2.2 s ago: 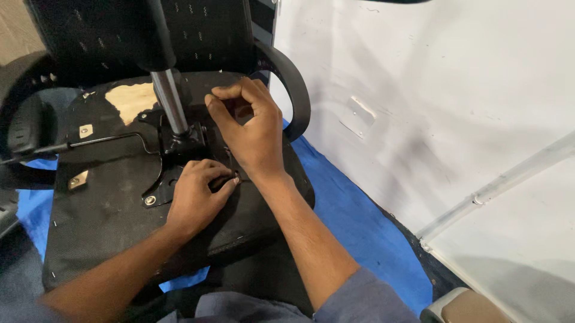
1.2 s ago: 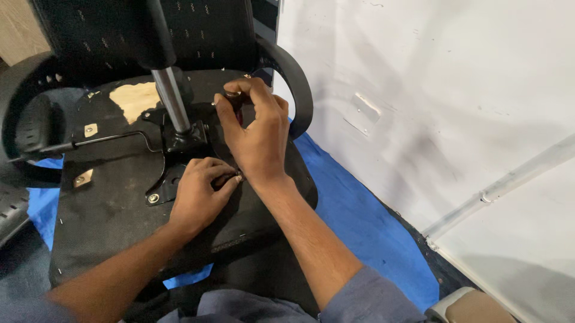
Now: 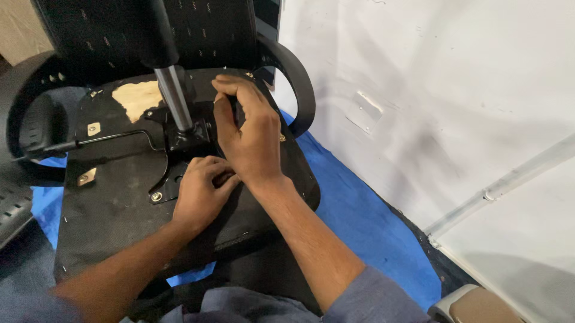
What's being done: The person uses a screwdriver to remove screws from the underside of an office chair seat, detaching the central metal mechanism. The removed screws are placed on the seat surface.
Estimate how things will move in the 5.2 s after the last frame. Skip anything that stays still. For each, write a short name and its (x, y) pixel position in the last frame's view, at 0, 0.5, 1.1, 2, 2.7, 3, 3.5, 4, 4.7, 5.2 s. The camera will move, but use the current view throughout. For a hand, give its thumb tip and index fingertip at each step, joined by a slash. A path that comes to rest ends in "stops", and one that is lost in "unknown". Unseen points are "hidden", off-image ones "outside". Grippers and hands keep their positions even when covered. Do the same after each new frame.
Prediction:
right hand: (217, 95)/(216, 87) (218, 96)/(214, 81) (209, 102)/(219, 98) (224, 100)/(224, 91) (209, 99)/(217, 92) (211, 98)/(211, 87) (209, 96)/(210, 91) (222, 92)/(221, 83) (220, 94)/(229, 86) (206, 95)/(208, 83)

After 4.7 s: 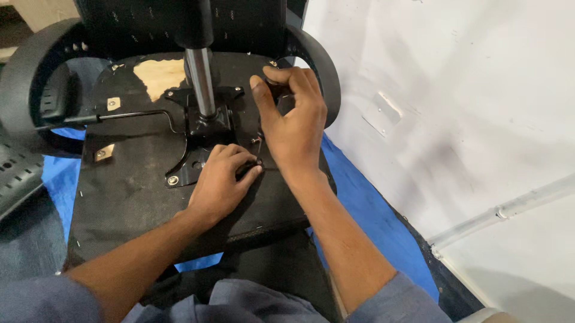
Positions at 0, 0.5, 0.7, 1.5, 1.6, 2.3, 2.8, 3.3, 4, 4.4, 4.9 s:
screwdriver with dark red handle: (279, 102) (263, 107) (254, 109) (272, 106) (272, 106) (266, 105) (272, 105) (270, 108) (271, 106) (273, 104) (263, 104)
right hand: (255, 81)/(265, 74) (242, 81)/(246, 69) (229, 91)/(235, 80) (254, 83)/(255, 69) (251, 84)/(255, 72) (245, 83)/(247, 71) (248, 88)/(249, 77) (243, 80)/(252, 79) (249, 79)/(254, 73) (245, 82)/(255, 72) (242, 92)/(245, 79)

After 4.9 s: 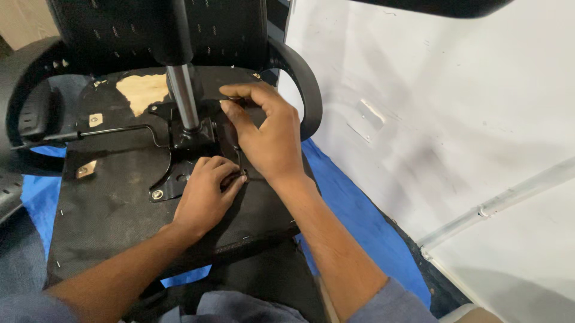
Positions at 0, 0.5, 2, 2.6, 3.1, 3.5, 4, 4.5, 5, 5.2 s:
screwdriver with dark red handle: (244, 115) (244, 114) (247, 117) (254, 120) (256, 118) (254, 117) (252, 117) (249, 114) (253, 115) (255, 112)
right hand: (224, 104)/(225, 91) (221, 101)/(237, 92) (226, 104)/(237, 103) (231, 95)/(235, 88) (231, 100)/(236, 93) (227, 99)/(234, 96) (233, 109)/(246, 103) (223, 102)/(235, 96) (229, 95)/(233, 87) (228, 103)/(243, 96)

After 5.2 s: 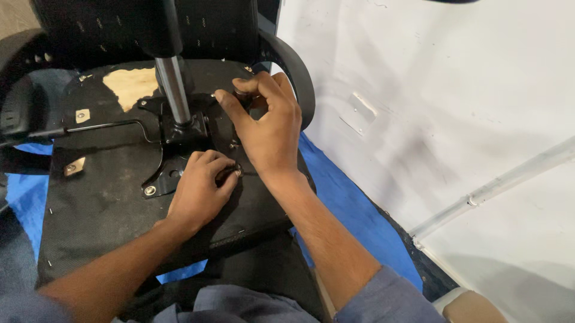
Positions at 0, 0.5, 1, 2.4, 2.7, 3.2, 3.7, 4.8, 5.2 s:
screwdriver with dark red handle: (250, 107) (249, 109) (248, 110) (245, 112) (244, 113) (239, 114) (248, 109) (242, 114) (243, 114)
right hand: (223, 98)/(237, 91) (222, 89)/(229, 81) (226, 92)/(227, 81) (217, 98)/(232, 97) (217, 95)/(224, 88) (213, 98)/(225, 96) (223, 92)/(236, 92) (220, 97)/(221, 87) (221, 94)/(224, 88)

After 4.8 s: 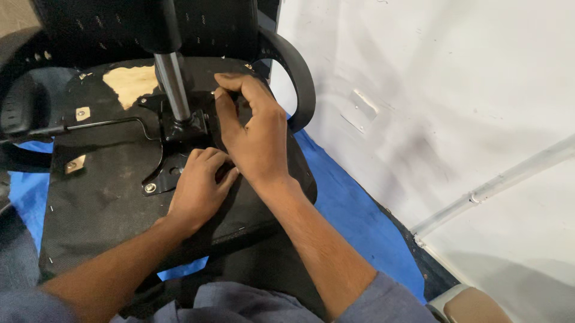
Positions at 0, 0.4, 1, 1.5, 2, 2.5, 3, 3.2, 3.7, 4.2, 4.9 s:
screwdriver with dark red handle: (241, 109) (241, 110) (244, 110) (238, 110) (244, 103) (241, 104) (239, 105) (242, 106) (236, 104) (156, 112) (130, 117)
left hand: (236, 173)/(232, 165) (238, 174)/(232, 167) (236, 171)/(231, 162) (235, 172)/(231, 164) (239, 171)/(231, 163) (236, 171)/(231, 163) (237, 171)/(232, 165) (238, 171)/(233, 162) (235, 172)/(232, 164) (168, 170)/(160, 158) (150, 187)/(139, 176)
right hand: (218, 92)/(219, 81) (219, 89)/(222, 83) (224, 93)/(228, 80) (212, 93)/(219, 80) (222, 89)/(230, 72) (219, 87)/(226, 81) (210, 85)/(224, 83) (217, 87)/(233, 88) (208, 85)/(224, 84) (131, 75)/(139, 58) (99, 109)/(106, 97)

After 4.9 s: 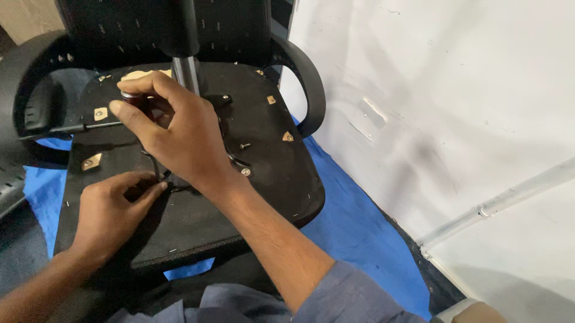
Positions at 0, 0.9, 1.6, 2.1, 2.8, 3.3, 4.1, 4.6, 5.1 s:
screwdriver with dark red handle: (146, 121) (143, 119) (142, 123) (141, 122) (144, 125) (142, 126) (132, 123) (136, 126) (132, 139)
right hand: (119, 113)/(125, 101) (96, 110)/(111, 99) (90, 115)/(96, 111) (90, 111)/(99, 111) (103, 109)/(107, 111) (99, 108)/(103, 111) (92, 117)/(108, 116) (101, 110)/(109, 111) (106, 105)/(114, 104)

